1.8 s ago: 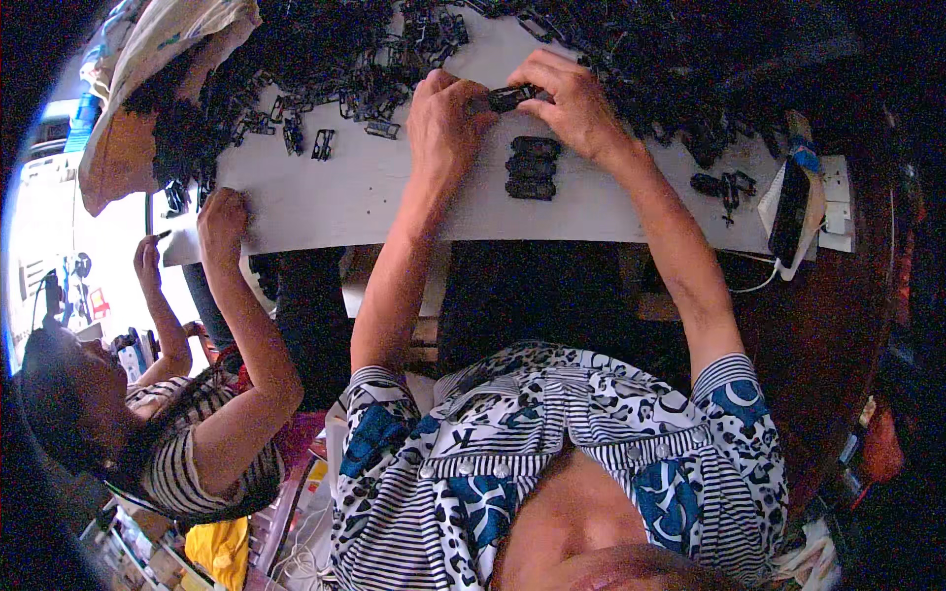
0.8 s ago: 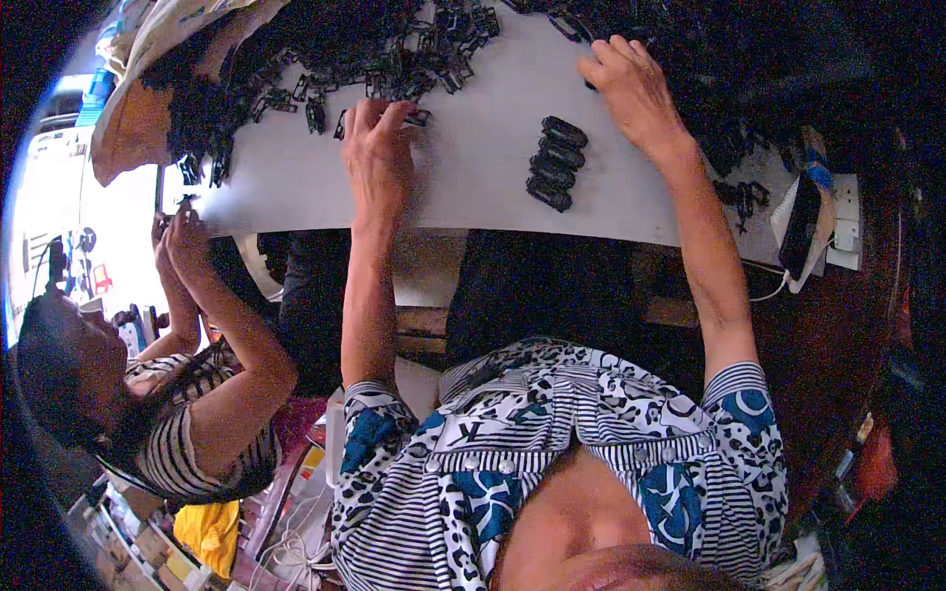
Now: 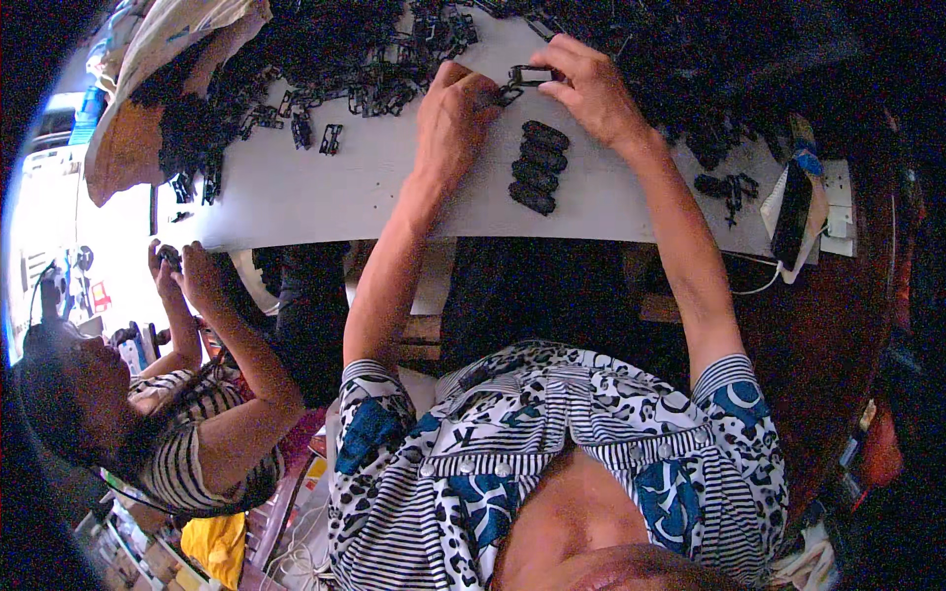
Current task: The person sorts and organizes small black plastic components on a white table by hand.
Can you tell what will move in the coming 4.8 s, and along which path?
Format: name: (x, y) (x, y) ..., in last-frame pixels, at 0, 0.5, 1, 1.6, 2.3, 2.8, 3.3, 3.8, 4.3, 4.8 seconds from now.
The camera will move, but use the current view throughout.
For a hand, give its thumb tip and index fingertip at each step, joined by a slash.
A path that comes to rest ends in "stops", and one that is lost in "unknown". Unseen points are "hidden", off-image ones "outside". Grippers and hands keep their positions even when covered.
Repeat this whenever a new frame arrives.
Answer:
black plastic clip frame: (504, 96) (516, 65) (539, 58) (537, 60) (531, 62) (503, 102) (509, 111) hidden hidden hidden
black oval plastic buckle: (534, 75) (548, 67) (565, 56) (570, 47) (586, 58) (528, 104) (522, 113) (509, 157) stops
black plastic clip frame: hidden hidden hidden hidden hidden hidden hidden (438, 93) (507, 76) (502, 74)
black oval plastic buckle: hidden hidden hidden hidden hidden hidden hidden (538, 23) (544, 61) (558, 89)
left hand: (488, 107)/(490, 87) (516, 86)/(504, 66) (531, 84)/(529, 67) (533, 69)/(522, 52) (520, 72)/(516, 56) (497, 116)/(498, 94) (513, 124)/(514, 100) (417, 98)/(428, 83) (502, 81)/(509, 65) (510, 89)/(511, 73)
right hand: (546, 84)/(539, 59) (553, 78)/(549, 54) (561, 69)/(564, 45) (569, 59)/(566, 32) (567, 62)/(567, 38) (535, 109)/(527, 83) (551, 117)/(543, 102) (544, 47)/(543, 36) (538, 74)/(536, 50) (559, 97)/(559, 78)

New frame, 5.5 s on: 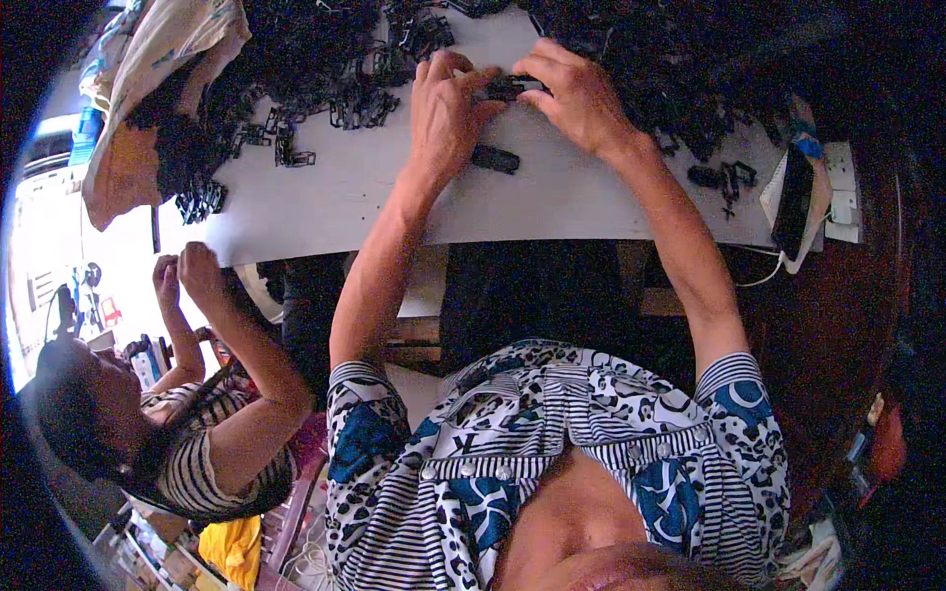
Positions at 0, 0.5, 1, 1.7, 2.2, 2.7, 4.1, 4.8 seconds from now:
black oval plastic buckle: (495, 158) (495, 158) (494, 153) (421, 172) (377, 185) stops
black oval plastic buckle: (519, 87) (500, 92) (490, 136) (424, 146) (382, 156) stops
black plastic clip frame: hidden hidden hidden (473, 86) (511, 113) (513, 100) (514, 149) hidden
black oval plastic buckle: hidden hidden hidden (471, 15) (561, 77) (562, 131) (526, 158) (502, 166)
black plastic clip frame: hidden hidden hidden hidden hidden hidden (484, 94) (511, 91)
black oval plastic buckle: hidden hidden hidden hidden (537, 85) (534, 79) (534, 79) (559, 84)
left hand: (493, 104)/(492, 71) (494, 109)/(490, 79) (411, 89)/(417, 73) (456, 71)/(464, 65) (496, 120)/(501, 101) (505, 111)/(510, 99) (519, 163)/(517, 133) (501, 98)/(509, 86)
right hand: (523, 95)/(521, 68) (525, 97)/(519, 76) (510, 162)/(512, 135) (484, 21)/(474, 9) (558, 86)/(554, 52) (571, 134)/(563, 109) (543, 151)/(547, 146) (558, 76)/(542, 59)

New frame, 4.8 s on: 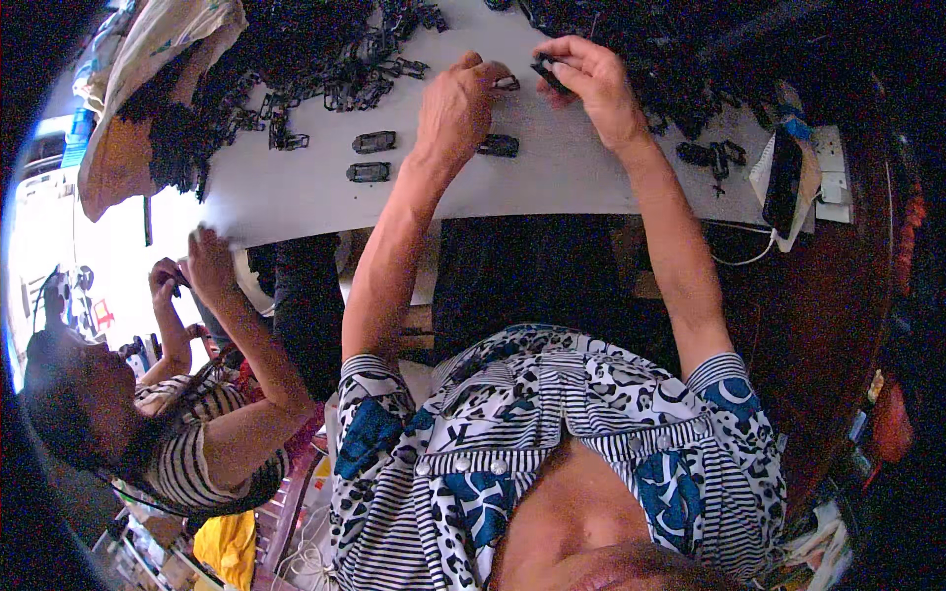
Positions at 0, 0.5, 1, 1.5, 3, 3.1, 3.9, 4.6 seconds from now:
black oval plastic buckle: (498, 145) (498, 145) (498, 145) (498, 145) (498, 145) (498, 145) (498, 145) (345, 168)
black plastic clip frame: (503, 83) (510, 69) (503, 79) (484, 79) (485, 99) (492, 97) hidden hidden
black oval plastic buckle: (550, 74) (558, 92) (550, 102) (545, 88) (535, 88) (521, 86) (506, 98) (360, 152)
left hand: (492, 90)/(501, 77) (516, 80)/(514, 68) (501, 78)/(511, 70) (483, 63)/(486, 48) (470, 107)/(468, 84) (477, 109)/(476, 85) (460, 114)/(459, 94) (342, 186)/(330, 160)
right hand: (549, 66)/(533, 51) (547, 99)/(540, 85) (550, 116)/(553, 88) (542, 98)/(544, 74) (548, 83)/(533, 70) (535, 92)/(528, 72) (513, 104)/(514, 84) (392, 155)/(385, 142)

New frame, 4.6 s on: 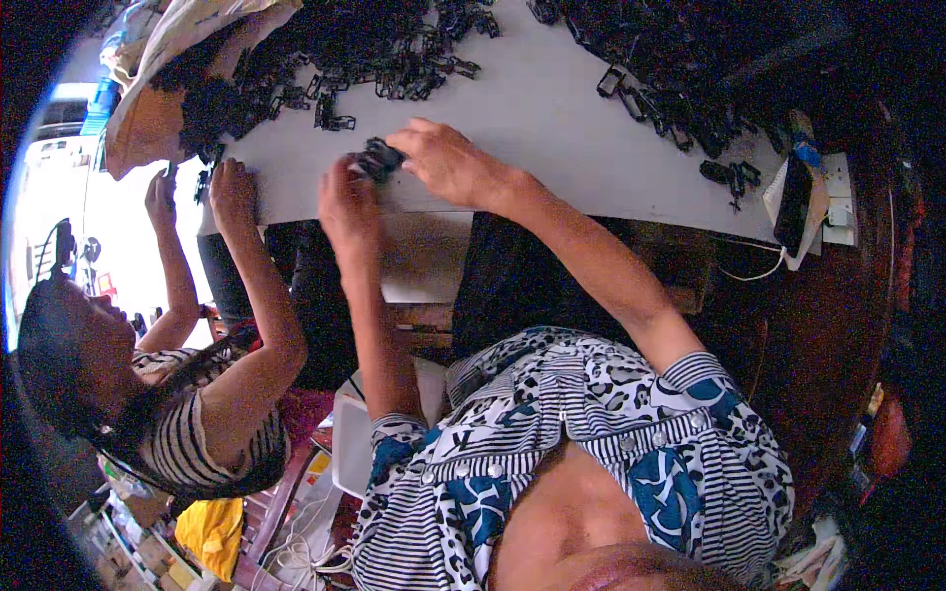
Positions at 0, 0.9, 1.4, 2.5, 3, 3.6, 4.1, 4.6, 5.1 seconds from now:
black oval plastic buckle: (371, 165) (317, 180) hidden hidden hidden hidden hidden hidden hidden
black oval plastic buckle: (384, 154) (324, 163) hidden hidden hidden hidden hidden hidden hidden
black plastic clip frame: hidden (509, 105) (524, 150) (541, 152) (547, 158) (540, 159) (538, 166) (528, 163) hidden
black oval plastic buckle: hidden (569, 115) (580, 147) (607, 165) (604, 149) (557, 160) (550, 167) (537, 163) (530, 177)
left hand: (364, 185)/(354, 159) (505, 115)/(525, 80) (518, 155)/(521, 134) (531, 167)/(530, 136) (536, 171)/(532, 146) (538, 174)/(541, 148) (537, 182)/(541, 156) (524, 179)/(526, 148) (490, 103)/(491, 94)
right hand: (415, 160)/(409, 147) (570, 141)/(564, 131) (586, 152)/(578, 135) (608, 161)/(630, 159) (593, 158)/(615, 145) (575, 178)/(572, 150) (571, 180)/(580, 169) (551, 172)/(560, 163) (599, 119)/(600, 112)

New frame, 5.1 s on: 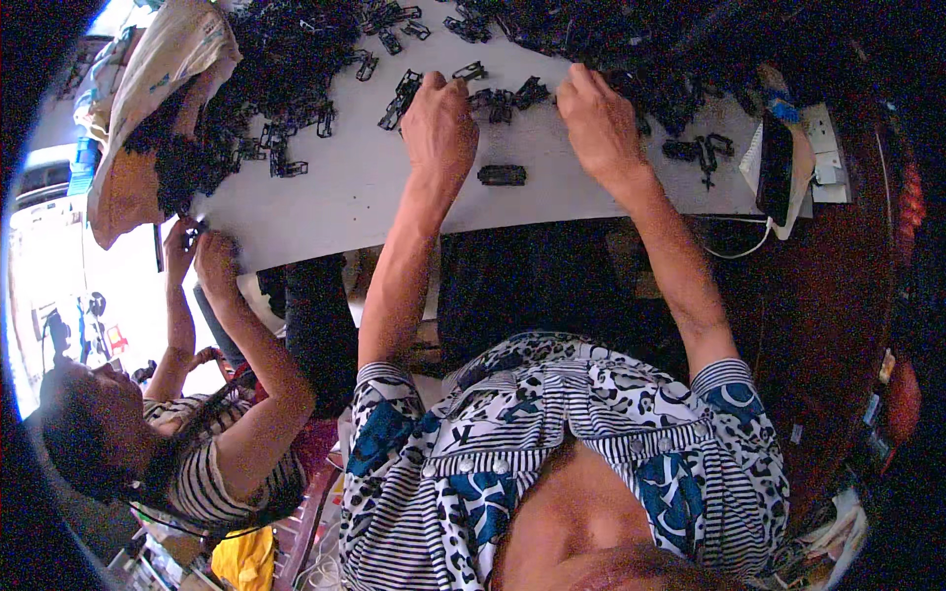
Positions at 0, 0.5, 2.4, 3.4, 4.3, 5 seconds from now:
black plastic clip frame: (464, 75) (439, 91) (508, 125) (497, 130) hidden hidden
black oval plastic buckle: (571, 92) (508, 98) (551, 123) (511, 127) (510, 142) (507, 162)
left hand: (456, 105)/(456, 95) (450, 87)/(453, 66) (507, 138)/(507, 97) (504, 144)/(501, 117) (458, 136)/(454, 110) (422, 130)/(412, 119)
right hand: (567, 103)/(568, 95) (516, 104)/(510, 92) (549, 133)/(550, 106) (537, 139)/(532, 116) (534, 151)/(528, 133) (455, 115)/(430, 88)

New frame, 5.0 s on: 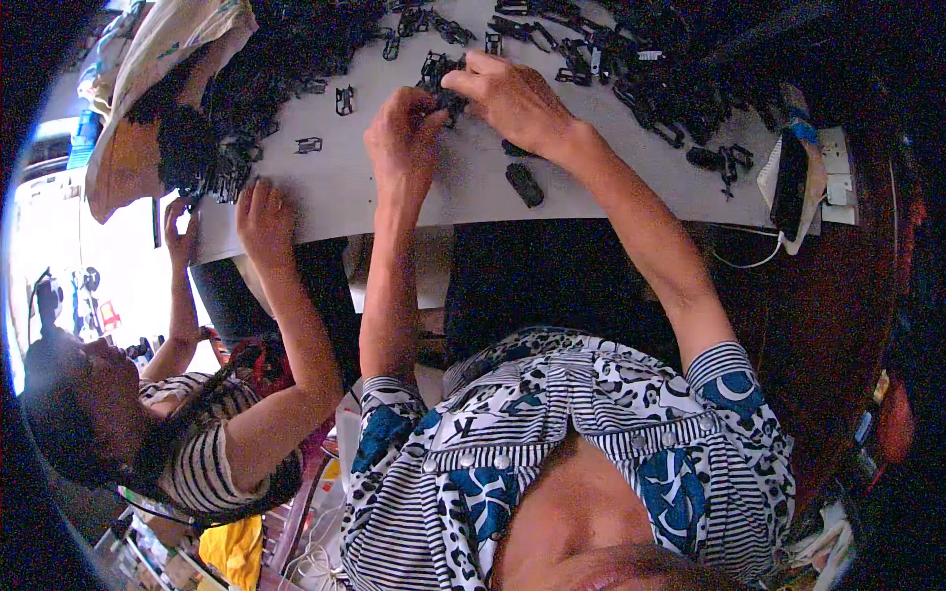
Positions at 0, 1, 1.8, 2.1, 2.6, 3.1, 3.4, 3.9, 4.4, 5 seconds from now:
black plastic clip frame: (443, 103) (492, 103) (520, 107) (467, 120) (445, 126) (462, 125) (469, 122) (485, 126) (503, 130) (507, 133)
black plastic shell: hidden (520, 33) (609, 85) (704, 127) hidden hidden hidden hidden hidden hidden
black oval plastic buckle: hidden hidden hidden hidden hidden hidden hidden (669, 140) (555, 130) (546, 130)
left hand: (437, 117)/(427, 105) (497, 109)/(496, 69) (515, 120)/(512, 96) (471, 135)/(468, 114) (448, 143)/(441, 119) (463, 140)/(454, 118) (468, 142)/(462, 116) (489, 142)/(480, 117) (500, 148)/(493, 116) (506, 148)/(507, 119)
right hand: (471, 104)/(448, 75) (553, 45)/(551, 32) (603, 87)/(602, 72) (701, 121)/(701, 123) (836, 91)/(838, 91) (859, 114)/(862, 116) (714, 140)/(706, 120) (669, 153)/(669, 114) (560, 146)/(557, 115) (543, 142)/(536, 115)

